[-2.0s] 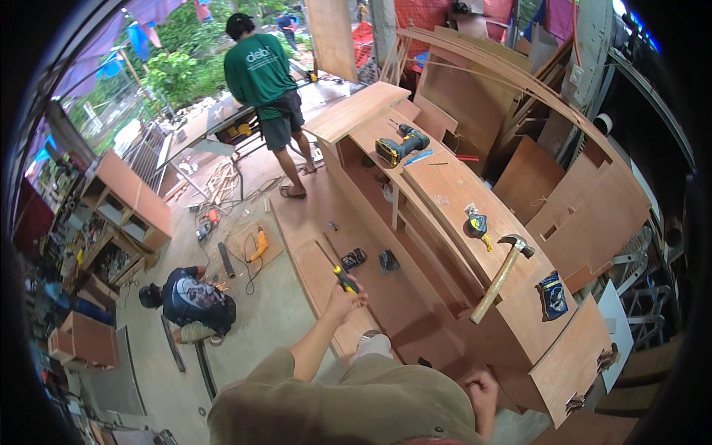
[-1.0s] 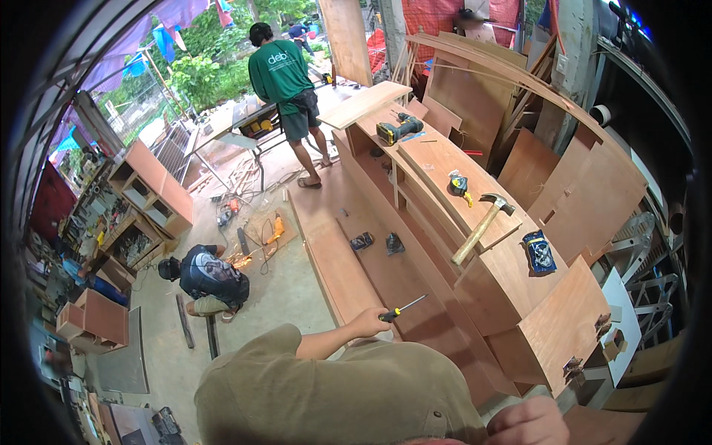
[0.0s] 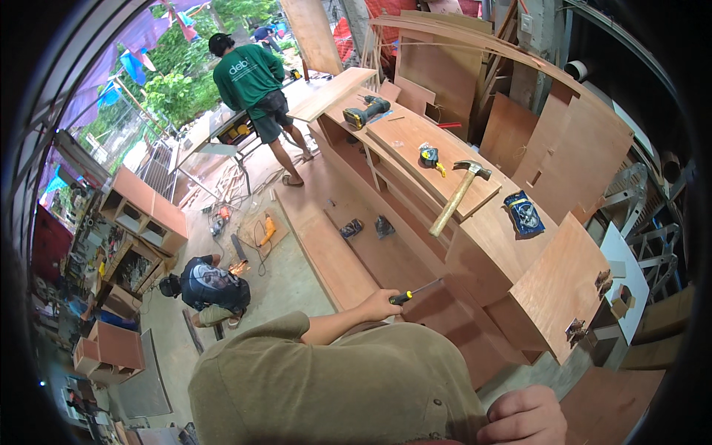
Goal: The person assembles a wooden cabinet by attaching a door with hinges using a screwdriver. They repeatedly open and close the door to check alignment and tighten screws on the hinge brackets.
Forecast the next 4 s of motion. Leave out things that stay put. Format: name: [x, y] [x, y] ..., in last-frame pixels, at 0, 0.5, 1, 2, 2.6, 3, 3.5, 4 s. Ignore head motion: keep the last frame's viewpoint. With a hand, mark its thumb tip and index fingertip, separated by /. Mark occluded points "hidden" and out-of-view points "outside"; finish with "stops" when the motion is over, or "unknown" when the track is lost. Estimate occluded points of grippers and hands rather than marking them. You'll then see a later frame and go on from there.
black and yellow screwdriver: [409, 295] [395, 296] [451, 264] [506, 232] [509, 225] [510, 221] [512, 215] [512, 205]
left hand: [399, 309]/[399, 305] [392, 310]/[393, 303] [445, 277]/[443, 272] [516, 239]/[515, 236] [526, 230]/[520, 231] [527, 228]/[521, 229] [521, 220]/[519, 215] [522, 207]/[518, 205]
right hand: outside [470, 360]/[485, 364] [423, 385]/[422, 387] [507, 360]/[515, 363] [534, 351]/[538, 348] [543, 356]/[546, 345] [548, 353]/[549, 343] [536, 355]/[539, 346]

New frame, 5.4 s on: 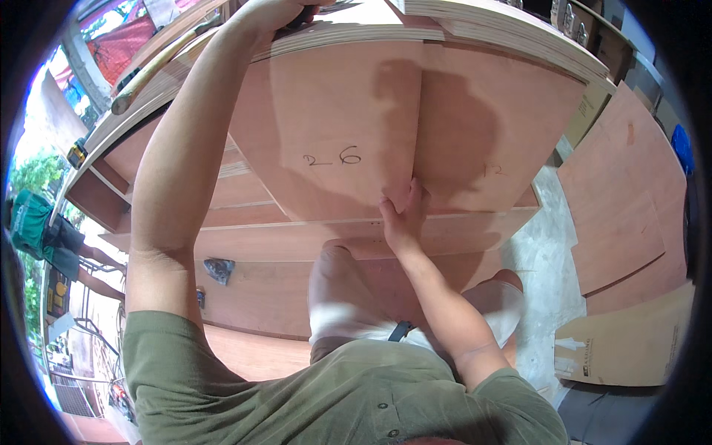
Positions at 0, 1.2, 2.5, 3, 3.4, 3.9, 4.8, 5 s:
black and yellow screwdriver: [303, 16] outside outside outside hidden hidden outside outside
plywood cabinet door marked 26: [332, 139] [341, 151] [297, 208] [258, 231] stops
plywood cabinet door marked 12: [489, 139] [489, 139] [489, 139] [489, 139] [489, 139] [493, 131] [561, 206] [583, 222]
left hand: outside/[322, 1] [341, 15]/[330, 2] [352, 13]/outside [363, 20]/[347, 2] [361, 16]/[349, 13] [357, 15]/[337, 13] [341, 16]/[332, 8] [347, 16]/[339, 7]
right hand: [392, 201]/[415, 177] [415, 171]/[403, 147] [358, 304]/[362, 285] [390, 191]/[393, 180] [314, 329]/[311, 225] [404, 161]/[406, 145] [496, 271]/[491, 258] [555, 290]/[554, 280]

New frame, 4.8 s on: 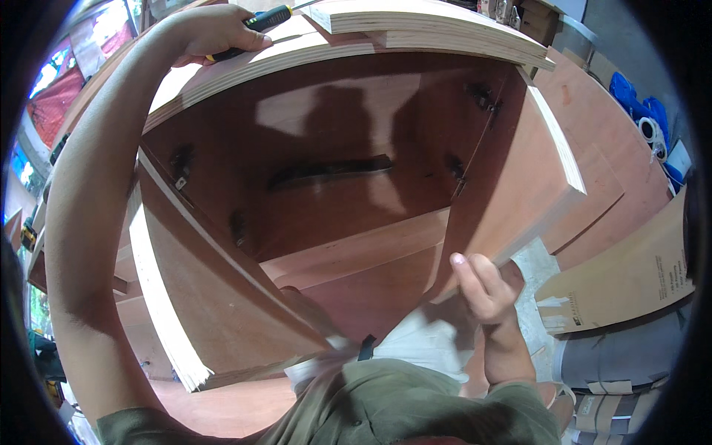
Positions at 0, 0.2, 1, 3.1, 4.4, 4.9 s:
black and yellow screwdriver: [283, 13] [290, 15] [237, 38] hidden [447, 212] [429, 186]
plywood cabinet door marked 26: [222, 291] [222, 291] [259, 248] [295, 169] stops
plywood cabinet door marked 12: [514, 189] [538, 196] [539, 210] stops
left hand: [265, 44]/[254, 36] [271, 43]/[262, 33] [263, 22]/[253, 33] outside [237, 266]/[214, 263] [188, 258]/[168, 263]
right hand: [465, 270]/[458, 261] [526, 270]/[524, 262] [340, 324]/[367, 287] [399, 199]/[399, 202] [433, 222]/[442, 207] [427, 200]/[430, 179]

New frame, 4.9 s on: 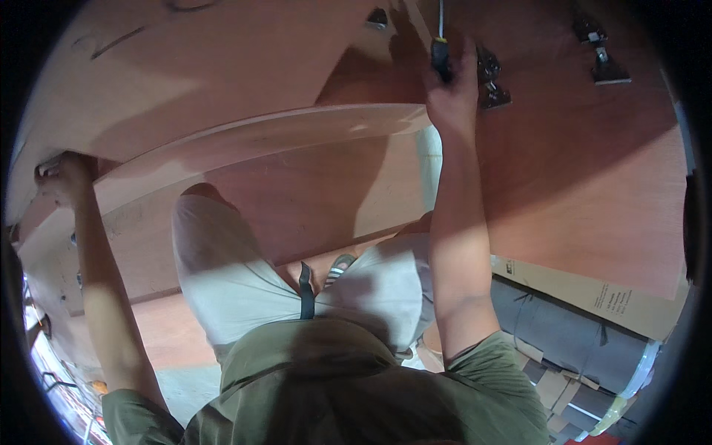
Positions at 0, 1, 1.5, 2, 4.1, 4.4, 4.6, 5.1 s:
black and yellow screwdriver: [441, 48] [407, 53] [393, 43] [395, 52] [428, 53] [415, 42] [411, 37] [403, 29]
left hand: [64, 151]/[43, 170] [56, 173]/[27, 185] [60, 160]/[25, 173] [66, 165]/[29, 183] unknown
right hand: [431, 64]/[445, 40] [396, 63]/[417, 41] [399, 81]/[415, 57] [397, 87]/[416, 67] [411, 48]/[422, 37] stops

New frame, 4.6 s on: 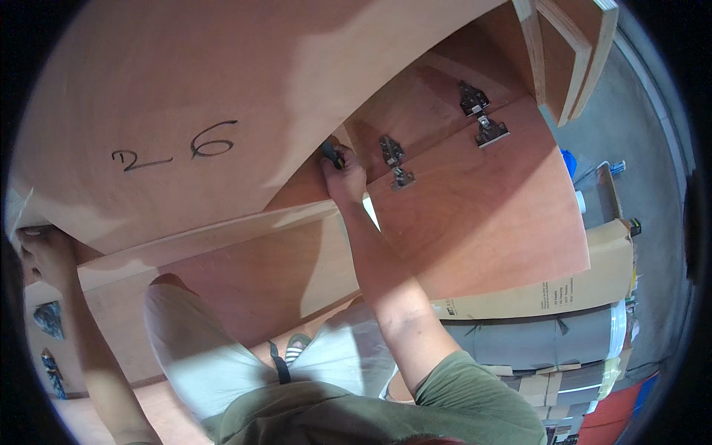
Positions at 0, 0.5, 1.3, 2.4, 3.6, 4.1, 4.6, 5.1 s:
black and yellow screwdriver: [328, 150] [321, 144] [349, 210] [313, 149] [341, 155] [358, 143] [422, 98] [430, 90]
left hand: [41, 225]/[20, 231] [40, 224]/[18, 228] [181, 302]/[159, 274] [286, 165]/[276, 145] [311, 175]/[305, 159] [330, 164]/[325, 150] [383, 106]/[378, 94] [398, 89]/[390, 76]
right hand: [326, 159]/[335, 148] [325, 159]/[334, 147] [346, 225]/[347, 200] [314, 152]/[315, 139] [340, 194]/[344, 175] [592, 280]/[600, 260] [596, 279]/[573, 272] [595, 277]/[572, 271]

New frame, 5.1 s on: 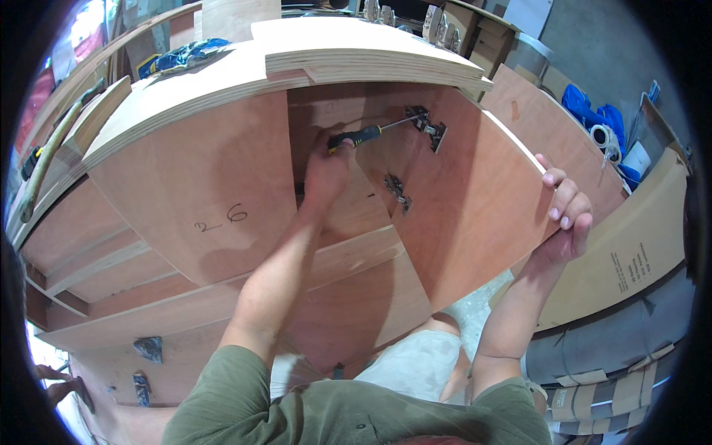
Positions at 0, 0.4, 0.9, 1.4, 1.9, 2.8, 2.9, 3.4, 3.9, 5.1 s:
black and yellow screwdriver: [376, 130] [378, 123] [379, 123] [378, 124] [385, 114] [374, 118] [386, 116] [382, 118] stops
left hand: [348, 143]/[344, 136] [348, 136]/[340, 120] [352, 133]/[338, 123] [357, 128]/[348, 125] [363, 121]/[355, 99] [374, 119]/[351, 119] [370, 119]/[359, 105] [374, 121]/[353, 110] [371, 120]/[348, 124] [372, 126]/[356, 120]
right hand: [593, 223]/[564, 229] [593, 225]/[562, 229] [593, 226]/[563, 232] [594, 227]/[565, 233] [593, 225]/[565, 230] [594, 217]/[571, 224] [595, 219]/[577, 227] [604, 225]/[585, 231] [601, 229]/[581, 234] [600, 235]/[576, 239]

